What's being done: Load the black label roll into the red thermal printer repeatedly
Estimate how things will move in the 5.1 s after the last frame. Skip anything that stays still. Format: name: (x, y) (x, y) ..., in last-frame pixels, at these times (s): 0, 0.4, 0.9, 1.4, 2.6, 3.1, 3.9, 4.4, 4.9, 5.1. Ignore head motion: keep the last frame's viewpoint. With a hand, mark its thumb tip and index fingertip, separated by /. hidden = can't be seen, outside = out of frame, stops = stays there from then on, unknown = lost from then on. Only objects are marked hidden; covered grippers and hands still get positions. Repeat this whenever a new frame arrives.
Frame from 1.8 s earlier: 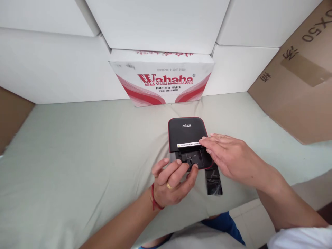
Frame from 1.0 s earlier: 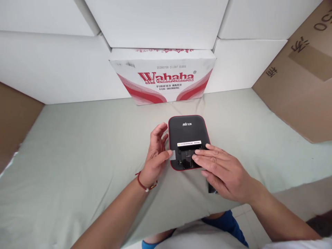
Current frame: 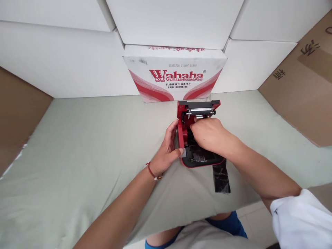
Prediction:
thermal printer's hinged lid: (198, 109) (198, 109) (198, 109) (198, 109) (201, 119) (199, 129) (199, 110) stops
black label roll: (196, 142) (248, 143) (249, 184) stops
black label roll: (221, 176) (221, 176) (222, 168) (206, 146) (198, 142) (200, 156) (202, 155) (202, 155) (202, 155) (197, 141)
left hand: (186, 150)/(179, 121) (184, 150)/(178, 121) (185, 150)/(179, 121) (183, 149)/(177, 122) (201, 167)/(209, 165) (202, 170)/(210, 164) (188, 159)/(194, 146) (187, 150)/(169, 115) (186, 151)/(176, 119) (186, 151)/(180, 121)
right hand: (198, 131)/(195, 135) (246, 143)/(239, 136) (222, 155)/(216, 152) (209, 140)/(201, 132) (215, 120)/(206, 111) (222, 147)/(210, 144) (220, 168)/(209, 160) (224, 168)/(210, 161) (205, 137)/(199, 135) (199, 132)/(196, 135)

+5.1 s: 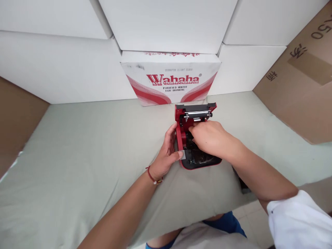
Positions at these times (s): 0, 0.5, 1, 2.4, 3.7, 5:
thermal printer's hinged lid: (196, 112) (196, 112) (196, 112) (196, 112) (196, 131) (196, 112)
black label roll: (244, 185) (244, 185) (239, 159) (194, 139) (197, 158) (198, 150)
black label roll: (195, 142) (241, 147) (224, 176) stops
left hand: (184, 153)/(177, 123) (183, 152)/(177, 124) (184, 151)/(178, 124) (183, 152)/(178, 124) (195, 169)/(206, 167) (184, 153)/(168, 121)
right hand: (196, 134)/(194, 137) (242, 153)/(231, 139) (242, 151)/(233, 146) (197, 134)/(189, 129) (225, 148)/(208, 141) (215, 175)/(201, 168)

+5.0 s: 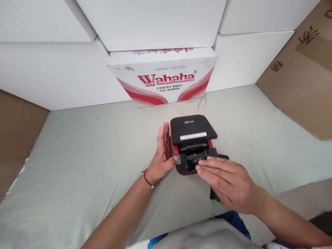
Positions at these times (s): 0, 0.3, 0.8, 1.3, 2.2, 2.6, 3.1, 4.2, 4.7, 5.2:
thermal printer's hinged lid: (192, 129) (192, 129) (192, 129) (192, 129) (192, 129) (192, 129) (191, 128) (189, 118) stops
black label roll: (193, 154) (190, 142) (195, 142) (242, 164) (245, 190) stops
black label roll: (216, 190) (216, 190) (216, 190) (216, 190) (192, 142) (190, 143) (196, 158) stops
left hand: (180, 157)/(164, 124) (179, 157)/(168, 123) (179, 157)/(173, 125) (178, 155)/(173, 124) (178, 156)/(169, 132) (194, 170)/(207, 162) (197, 173)/(211, 167) (177, 165)/(174, 146) (180, 160)/(167, 125) (181, 159)/(173, 130)
right hand: (211, 180)/(196, 174) (196, 140)/(191, 141) (199, 140)/(196, 136) (236, 152)/(229, 149) (197, 137)/(192, 134) (190, 139)/(185, 134) (210, 132)/(199, 121) (214, 171)/(202, 168) (218, 174)/(204, 169) (209, 160)/(201, 156)

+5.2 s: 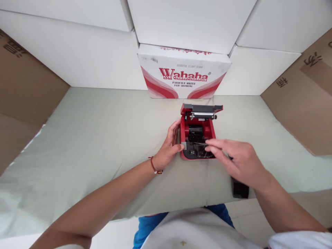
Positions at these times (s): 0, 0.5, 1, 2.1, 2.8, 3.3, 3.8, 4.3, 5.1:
thermal printer's hinged lid: (201, 111) (201, 111) (201, 111) (201, 111) (201, 111) (201, 111) (200, 125) (200, 124) (201, 108)
black label roll: (239, 185) (239, 185) (239, 185) (237, 150) (195, 133) (195, 136) (197, 150) stops
black label roll: (196, 136) (195, 136) (222, 160) (216, 170) stops
left hand: (186, 146)/(181, 120) (185, 145)/(180, 121) (185, 144)/(182, 121) (183, 143)/(182, 121) (193, 168)/(206, 161) (195, 171)/(205, 167) (194, 169)/(202, 170) (197, 169)/(204, 169) (184, 143)/(175, 115)
right hand: (212, 148)/(205, 144) (198, 133)/(196, 131) (229, 155)/(223, 151) (234, 148)/(227, 140) (198, 127)/(193, 123) (219, 104)/(215, 89) (216, 142)/(207, 138) (217, 142)/(205, 139) (213, 161)/(202, 157)

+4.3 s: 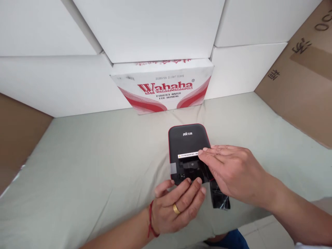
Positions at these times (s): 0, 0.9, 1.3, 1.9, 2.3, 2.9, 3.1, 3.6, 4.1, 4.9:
thermal printer's hinged lid: (188, 141) (187, 122) (187, 122) (187, 122) (187, 122) (187, 122) (187, 122) (187, 122) (187, 138) (190, 144)
black label roll: (192, 169) (190, 173) (190, 152) (248, 156) (248, 178) (246, 194) stops
black label roll: (219, 198) (219, 198) (219, 198) (219, 198) (219, 198) (203, 158) (191, 146) (189, 155) (195, 165) (194, 171)
left hand: (194, 195)/(203, 193) (176, 165)/(163, 131) (175, 164)/(168, 134) (175, 163)/(169, 134) (175, 163)/(171, 136) (171, 162)/(167, 140) (181, 183)/(176, 160) (192, 193)/(203, 182) (200, 199)/(215, 189) (197, 202)/(213, 189)
right hand: (212, 160)/(198, 156) (211, 184)/(195, 183) (193, 145)/(190, 146) (245, 159)/(236, 147) (227, 160)/(222, 155) (206, 156)/(199, 143) (196, 141)/(192, 134) (192, 133)/(187, 129) (209, 148)/(200, 131) (211, 163)/(200, 157)

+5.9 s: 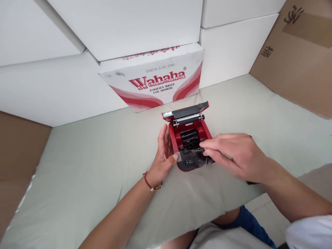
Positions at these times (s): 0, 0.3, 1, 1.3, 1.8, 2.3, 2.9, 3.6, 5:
black label roll: (251, 182) (251, 182) (251, 182) (245, 152) (245, 148) (229, 153) (185, 146) (182, 144) (192, 152)
black label roll: (190, 140) (189, 141) (213, 165) (225, 177) stops
left hand: (178, 154)/(165, 124) (178, 155)/(168, 125) (176, 153)/(169, 126) (177, 153)/(169, 126) (177, 153)/(170, 126) (175, 153)/(169, 125) (177, 153)/(170, 127) (177, 153)/(170, 128) (187, 172)/(200, 169)
right hand: (206, 149)/(197, 149) (192, 129)/(190, 134) unknown

